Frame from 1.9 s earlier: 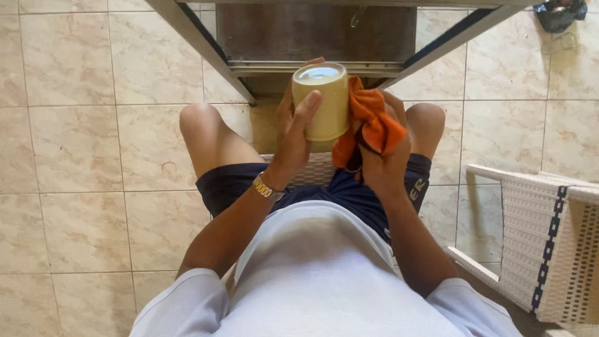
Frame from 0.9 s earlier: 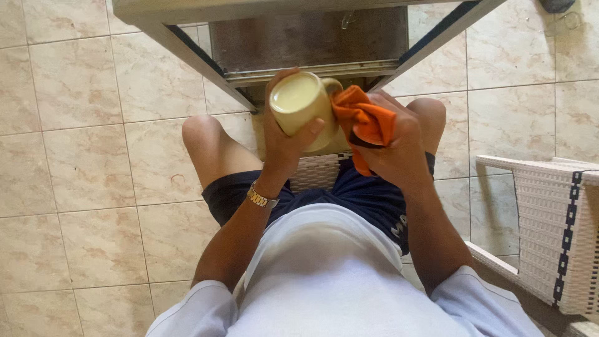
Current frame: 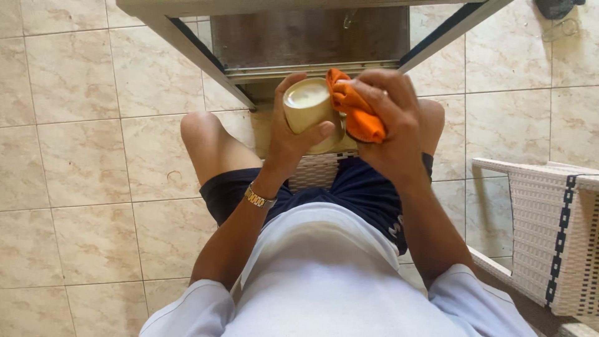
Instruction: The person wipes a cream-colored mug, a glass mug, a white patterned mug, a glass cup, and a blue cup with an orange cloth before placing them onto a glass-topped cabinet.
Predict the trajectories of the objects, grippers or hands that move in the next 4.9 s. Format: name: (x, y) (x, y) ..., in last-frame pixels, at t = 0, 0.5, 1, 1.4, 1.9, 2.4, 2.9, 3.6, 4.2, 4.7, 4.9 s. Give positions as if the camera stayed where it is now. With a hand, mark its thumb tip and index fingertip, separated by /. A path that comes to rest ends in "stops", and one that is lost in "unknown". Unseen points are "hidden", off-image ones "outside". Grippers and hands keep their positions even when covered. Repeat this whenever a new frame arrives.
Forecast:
cream-colored mug: (312, 112) (313, 116) (309, 107) (319, 111) (318, 109) (313, 106) (316, 104) (310, 101) (320, 104) (340, 116) (342, 109)
orange cloth with black trim: (356, 110) (371, 115) (363, 134) (358, 126) (355, 133) (351, 115) (359, 124) (350, 120) (360, 100) (368, 85) (378, 86)
left hand: (329, 126)/(304, 79) (295, 106)/(313, 76) (288, 91)/(304, 66) (308, 99)/(323, 78) (299, 94)/(307, 67) (331, 122)/(307, 67) (338, 131)/(305, 69) (319, 130)/(292, 65) (326, 139)/(302, 69) (323, 118)/(308, 79) (319, 103)/(301, 77)
right hand: (350, 116)/(348, 81) (358, 124)/(354, 101) (362, 151)/(345, 127) (353, 139)/(340, 106) (341, 143)/(330, 119) (344, 133)/(337, 92) (349, 132)/(348, 106) (337, 133)/(342, 102) (357, 126)/(348, 103) (389, 101)/(352, 88) (390, 106)/(362, 91)

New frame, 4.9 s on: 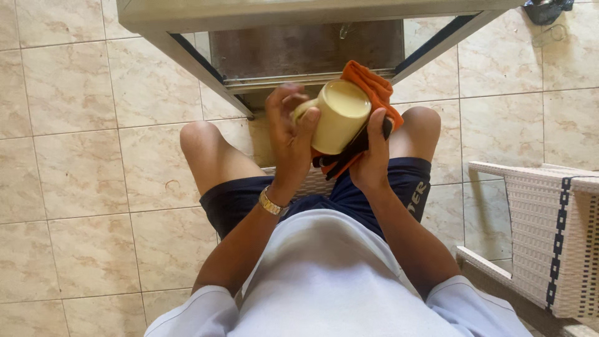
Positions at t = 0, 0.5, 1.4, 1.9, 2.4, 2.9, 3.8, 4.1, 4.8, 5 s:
cream-colored mug: (337, 116) (338, 126) (317, 120) (318, 117) (323, 120) (320, 118) (296, 86) (307, 97) (316, 101) (322, 104)
orange cloth with black trim: (372, 94) (364, 96) (345, 107) (350, 133) (367, 114) (362, 92) (317, 110) (345, 104) (347, 108) (354, 98)
left hand: (314, 110)/(297, 85) (359, 162)/(324, 73) (343, 137)/(315, 79) (344, 143)/(321, 84) (349, 138)/(321, 87) (314, 104)/(316, 82) (283, 85)/(309, 79) (279, 85)/(313, 81) (298, 90)/(313, 80) (316, 107)/(310, 72)
right hand: (383, 113)/(356, 98) (385, 113)/(357, 101) (353, 126)/(344, 88) (348, 142)/(335, 113) (352, 128)/(340, 102) (356, 100)/(355, 73) (319, 142)/(309, 114) (329, 114)/(339, 82) (351, 106)/(360, 86) (359, 107)/(360, 85)

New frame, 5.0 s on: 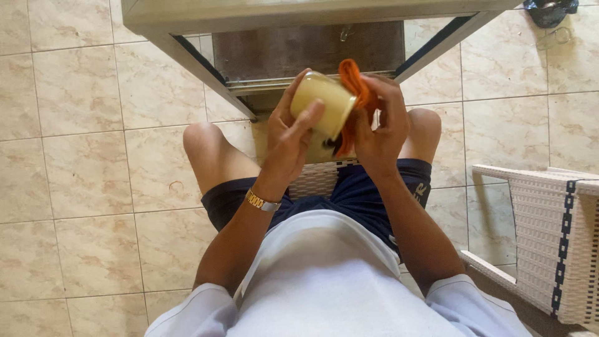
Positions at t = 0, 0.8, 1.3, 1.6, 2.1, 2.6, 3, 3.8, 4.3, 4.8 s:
cream-colored mug: (323, 104) (326, 103) (327, 86) (340, 48) outside outside outside outside stops
orange cloth with black trim: (354, 98) (346, 149) (359, 100) (361, 137) (421, 40) (416, 32) (419, 34) (406, 108) (401, 148) (358, 136)
left hand: (316, 106)/(310, 73) (322, 111)/(311, 57) (328, 108)/(310, 59) (352, 93)/(309, 19) outside outside outside outside/(480, 303) outside (356, 147)/(352, 122)
right hand: (359, 107)/(360, 85) (354, 98)/(355, 78) (360, 96)/(378, 71) (360, 108)/(359, 82) (414, 0)/outside outside outside (429, 57)/(460, 22) (430, 100)/(434, 68) (379, 104)/(376, 88)

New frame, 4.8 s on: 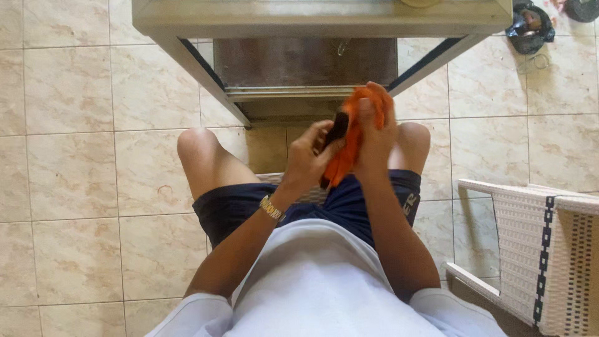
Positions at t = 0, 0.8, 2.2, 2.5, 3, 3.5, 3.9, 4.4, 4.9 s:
orange cloth with black trim: (348, 136) (376, 143) (322, 118) (348, 100) (354, 102) (326, 110) (357, 116) (314, 141) (326, 119)
clear glass mug with yellow sticker: (342, 47) hidden (300, 125) (308, 123) (319, 131) (335, 148) (316, 113) (300, 101) (299, 101)
left hand: (346, 147)/(342, 122) (345, 37)/(335, 46) (288, 119)/(297, 137) (289, 121)/(299, 137) (289, 120)/(297, 139) (315, 128)/(301, 118) (290, 110)/(297, 102) (296, 103)/(298, 94) (291, 97)/(289, 96)
right hand: (369, 104)/(367, 90) (405, 125)/(397, 113) (327, 124)/(317, 96) (335, 112)/(340, 93) (355, 115)/(344, 99) (361, 90)/(330, 113) (356, 117)/(345, 111) (318, 147)/(304, 135) (329, 140)/(315, 123)

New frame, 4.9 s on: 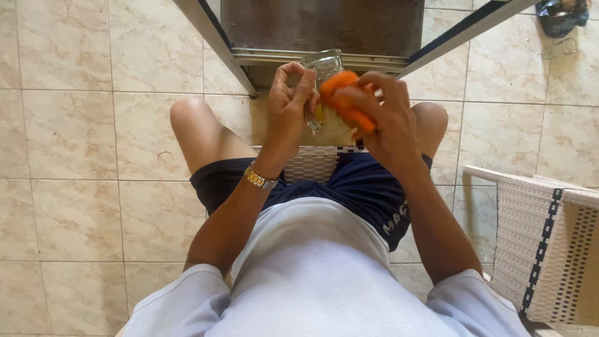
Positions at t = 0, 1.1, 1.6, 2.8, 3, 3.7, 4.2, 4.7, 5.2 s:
orange cloth with black trim: (347, 101) (382, 76) (362, 101) (310, 106) (316, 104) (323, 98) (329, 114) (343, 121) (443, 135)
clear glass mug with yellow sticker: (323, 80) (351, 95) (313, 82) (295, 73) (287, 69) (309, 66) (312, 90) (325, 89) outside
left hand: (310, 72)/(307, 71) (336, 84)/(328, 64) (316, 81)/(320, 72) (288, 69)/(313, 69) (273, 61)/(303, 62) (285, 64)/(303, 52) (298, 83)/(299, 58) (336, 109)/(336, 57) outside
right hand: (348, 125)/(335, 105) (386, 75)/(359, 72) (365, 101)/(354, 87) (321, 112)/(315, 91) (325, 141)/(327, 100) (339, 122)/(325, 103) (350, 134)/(331, 120) (375, 120)/(346, 106) (472, 138)/(442, 77)

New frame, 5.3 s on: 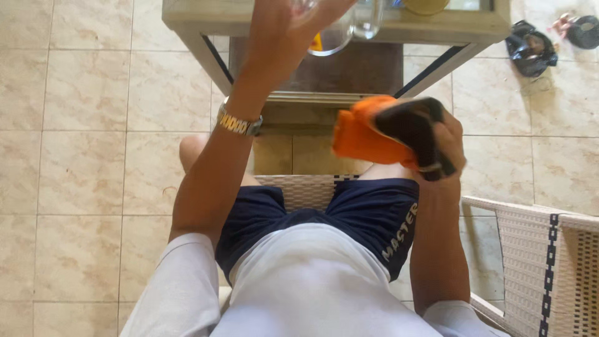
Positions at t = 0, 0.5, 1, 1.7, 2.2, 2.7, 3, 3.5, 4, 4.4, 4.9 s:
orange cloth with black trim: (393, 136) (336, 20) (314, 29) (327, 33) (335, 36) (345, 39) (341, 122) (358, 143) (361, 95) (358, 138) (386, 117)
clear glass mug with yellow sticker: (335, 22) outside hidden hidden hidden outside outside hidden hidden hidden hidden
left hand: (338, 10)/(327, 3) outside outside outside outside (334, 28)/outside (329, 133)/(313, 103) (349, 135)/(346, 127) (311, 38)/(302, 28) (300, 20)/(285, 8) (285, 101)/(288, 85)
right hand: (436, 134)/(414, 89) (361, 6)/outside outside outside unknown

